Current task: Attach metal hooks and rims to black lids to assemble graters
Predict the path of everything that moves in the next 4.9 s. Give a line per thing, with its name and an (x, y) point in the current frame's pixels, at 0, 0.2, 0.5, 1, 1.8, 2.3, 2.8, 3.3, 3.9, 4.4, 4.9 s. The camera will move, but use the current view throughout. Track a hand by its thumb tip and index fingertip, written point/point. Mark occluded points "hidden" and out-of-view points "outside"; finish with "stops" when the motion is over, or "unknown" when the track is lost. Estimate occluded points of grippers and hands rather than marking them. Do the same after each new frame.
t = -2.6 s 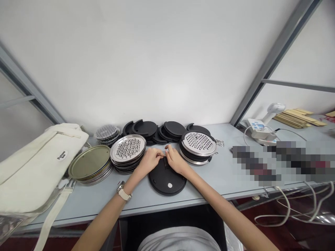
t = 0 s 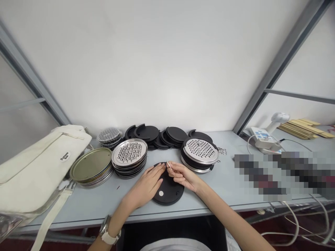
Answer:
black round lid with metal rim: (166, 184) (164, 185) (161, 188) (161, 188) (160, 189) (159, 189) (160, 189) (160, 189) (161, 190) (162, 190) (160, 185)
small metal wire hook: (169, 166) (168, 166) (171, 166) (171, 166) (170, 169) (169, 169) (169, 169) (171, 169) (171, 171) (174, 172) (177, 175)
left hand: (161, 180)/(167, 167) (158, 181)/(166, 170) (153, 180)/(166, 174) (169, 195)/(172, 174) (166, 194)/(172, 176) (166, 194)/(172, 176) (166, 191)/(172, 174) (165, 190)/(173, 175) (165, 189)/(174, 177) (160, 184)/(174, 177) (159, 182)/(172, 174)
right hand: (169, 165)/(170, 168) (171, 164)/(172, 169) (173, 164)/(175, 168) (171, 165)/(173, 169) (171, 169)/(172, 174) (170, 171)/(176, 177) (170, 170)/(175, 178) (172, 172)/(176, 178) (173, 174)/(177, 181) (174, 176)/(179, 183) (179, 178)/(184, 184)

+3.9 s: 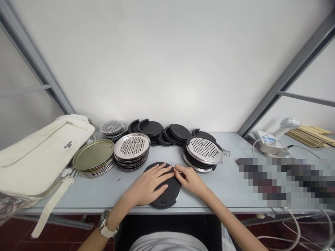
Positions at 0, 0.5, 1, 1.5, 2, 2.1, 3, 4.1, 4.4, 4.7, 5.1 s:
small metal wire hook: (173, 167) (175, 169) (179, 172) (178, 167) (174, 166) stops
left hand: (166, 185)/(176, 174) (161, 179)/(175, 174) (161, 177)/(174, 170) (157, 179)/(173, 178) (167, 210)/(177, 184) (167, 208)/(177, 184) (167, 206)/(177, 184) unknown
right hand: (175, 171)/(179, 178) (176, 172)/(180, 180) (180, 175)/(185, 181) (178, 168)/(183, 175) (176, 167)/(180, 174) (176, 167)/(181, 174) (176, 168)/(180, 175) (174, 164)/(181, 171) stops

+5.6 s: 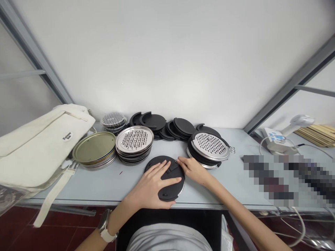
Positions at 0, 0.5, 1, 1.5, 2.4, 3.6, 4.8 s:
small metal wire hook: (178, 161) (178, 161) (178, 162) (180, 161) (179, 160) (188, 165) (177, 162)
left hand: (173, 202)/(181, 179) (173, 202)/(181, 179) (173, 202)/(181, 179) (179, 202)/(183, 178) (178, 201)/(183, 177) (174, 195)/(180, 174) (165, 203)/(180, 181)
right hand: (178, 160)/(183, 169) (178, 161)/(181, 169) (179, 161)/(181, 169) (180, 161)/(181, 167) (181, 163)/(182, 166) (191, 167)/(193, 174) (179, 160)/(179, 164)

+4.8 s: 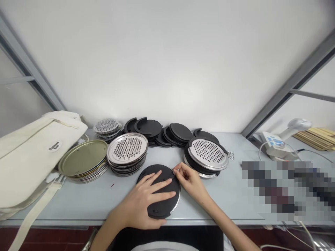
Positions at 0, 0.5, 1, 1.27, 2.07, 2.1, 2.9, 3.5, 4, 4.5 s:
right hand: (175, 170)/(175, 174) (174, 170)/(174, 175) (176, 170)/(174, 174) (177, 172)/(179, 177) (178, 175)/(175, 173) (178, 175)/(175, 173) (179, 177)/(178, 176) stops

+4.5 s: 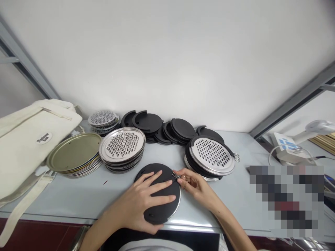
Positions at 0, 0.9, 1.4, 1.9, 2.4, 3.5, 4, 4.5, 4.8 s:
small metal wire hook: (176, 176) (177, 175) (176, 176) (177, 176) (180, 186) (177, 175) stops
right hand: (179, 179)/(174, 176) (179, 178)/(175, 172) (181, 179)/(179, 182) (178, 174)/(177, 176) (184, 185)/(183, 188) (179, 174)/(180, 178) (176, 173)/(181, 183) (176, 174)/(182, 184) (177, 176)/(181, 186)

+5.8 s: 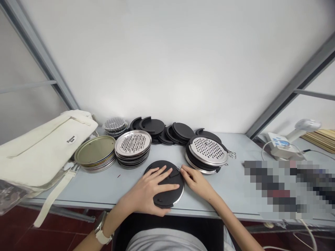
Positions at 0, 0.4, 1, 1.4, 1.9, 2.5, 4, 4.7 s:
left hand: (164, 210)/(178, 186) (165, 212)/(179, 185) (171, 209)/(180, 181) (170, 211)/(180, 182) (166, 215)/(180, 187) (168, 212)/(180, 184) stops
right hand: (181, 170)/(186, 179) (181, 170)/(185, 180) (181, 169)/(185, 177) (182, 170)/(187, 179) (183, 174)/(189, 183) (182, 171)/(186, 179) (182, 175)/(188, 184) (186, 169)/(179, 165)

